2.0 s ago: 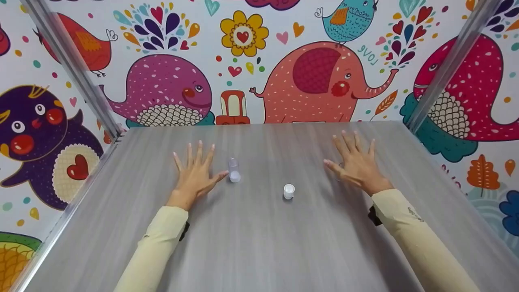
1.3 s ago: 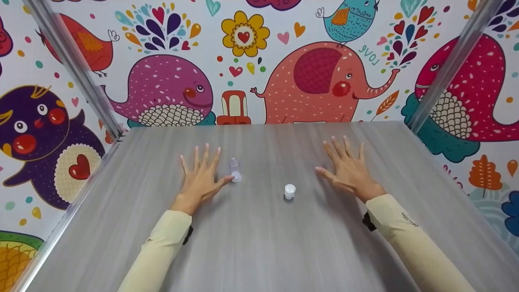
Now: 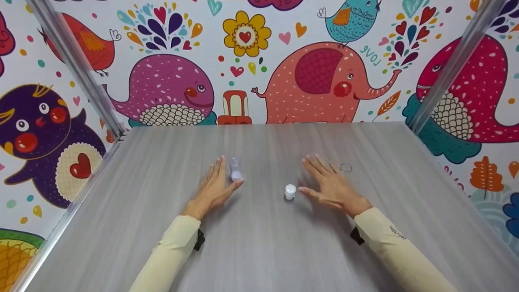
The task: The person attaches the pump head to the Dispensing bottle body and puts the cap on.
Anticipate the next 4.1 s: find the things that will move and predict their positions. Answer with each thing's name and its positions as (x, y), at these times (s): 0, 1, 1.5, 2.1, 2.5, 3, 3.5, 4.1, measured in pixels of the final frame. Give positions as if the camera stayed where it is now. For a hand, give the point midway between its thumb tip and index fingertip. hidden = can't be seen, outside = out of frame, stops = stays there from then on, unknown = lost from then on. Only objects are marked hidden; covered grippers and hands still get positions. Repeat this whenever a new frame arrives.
white pump head: (290, 192) (290, 192) (291, 191) (290, 191) (290, 190) (290, 190) (289, 190) (285, 183)
right hand: (302, 179) (292, 187) (290, 192) (289, 195) (290, 196) (290, 195) (289, 195) (284, 189)

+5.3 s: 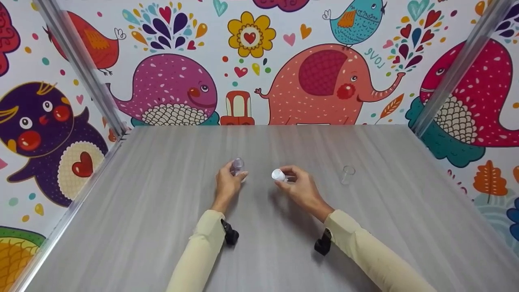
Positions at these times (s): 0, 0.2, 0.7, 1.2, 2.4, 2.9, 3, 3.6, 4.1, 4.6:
white pump head: (279, 176) (278, 175) (276, 173) (272, 171) (267, 164) (262, 163) (261, 162) (256, 159) (252, 157) (245, 153)
right hand: (276, 181) (276, 181) (274, 179) (269, 176) (262, 168) (261, 166) (260, 166) (253, 163) (247, 161) (244, 158)

